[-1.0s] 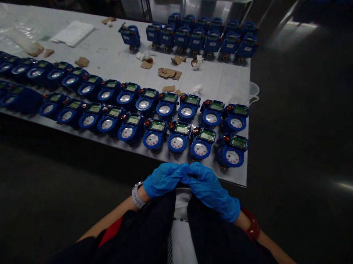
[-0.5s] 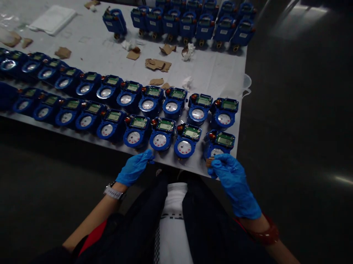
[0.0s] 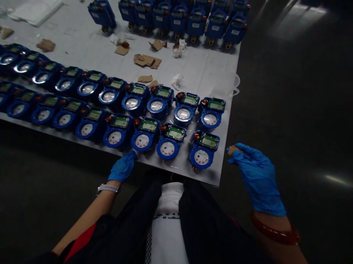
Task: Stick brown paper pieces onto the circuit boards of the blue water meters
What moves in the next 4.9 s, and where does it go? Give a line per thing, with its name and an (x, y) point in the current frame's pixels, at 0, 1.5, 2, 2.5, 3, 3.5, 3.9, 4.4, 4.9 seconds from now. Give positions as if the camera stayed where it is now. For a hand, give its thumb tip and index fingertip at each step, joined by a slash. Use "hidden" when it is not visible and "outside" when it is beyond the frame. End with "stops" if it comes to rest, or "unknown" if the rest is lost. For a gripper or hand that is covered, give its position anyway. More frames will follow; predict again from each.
small brown cardboard piece: (233, 150) (209, 142) (208, 141) (206, 140) stops
right hand: (232, 151)/(234, 145) (208, 142)/(212, 139) (207, 142)/(211, 138) (207, 142)/(209, 139) (206, 142)/(209, 138) stops

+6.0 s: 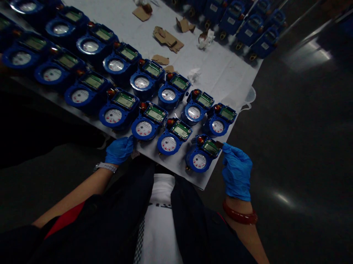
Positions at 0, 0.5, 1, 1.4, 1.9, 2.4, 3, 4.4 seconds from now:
small brown cardboard piece: (220, 145) (216, 148) (210, 147) stops
right hand: (223, 145)/(223, 148) (220, 147)/(223, 146) (211, 149)/(214, 149) (210, 148)/(212, 148) stops

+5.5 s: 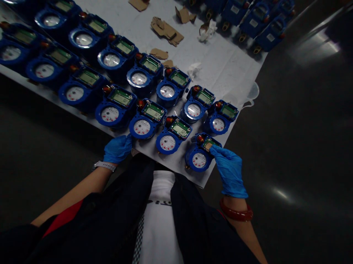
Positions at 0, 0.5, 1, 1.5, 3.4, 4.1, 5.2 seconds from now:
small brown cardboard piece: (208, 147) (208, 146) (208, 145) (208, 146) (219, 147) (210, 146) (208, 146)
right hand: (210, 148)/(211, 147) (209, 148)/(211, 146) (209, 148)/(211, 145) (209, 148)/(211, 147) (222, 148)/(225, 149) (212, 146)/(213, 145) (211, 145)/(212, 144)

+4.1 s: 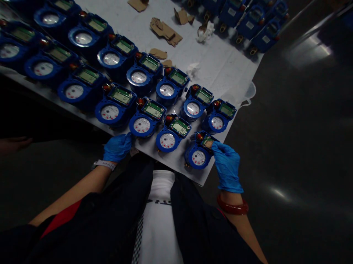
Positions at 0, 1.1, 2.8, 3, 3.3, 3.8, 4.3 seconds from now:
small brown cardboard piece: (209, 144) (207, 143) (221, 132) stops
right hand: (211, 143)/(212, 143) (210, 143)/(211, 142) (207, 153)/(202, 147) stops

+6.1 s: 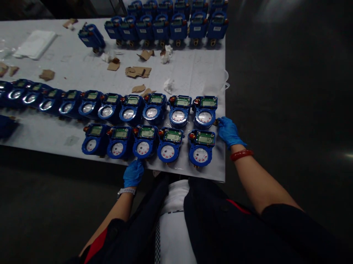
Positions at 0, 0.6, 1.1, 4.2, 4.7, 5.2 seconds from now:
small brown cardboard piece: hidden hidden (146, 174) hidden hidden (213, 141)
right hand: (220, 124)/(217, 119) (237, 116)/(235, 115) (155, 170)/(158, 165) unknown

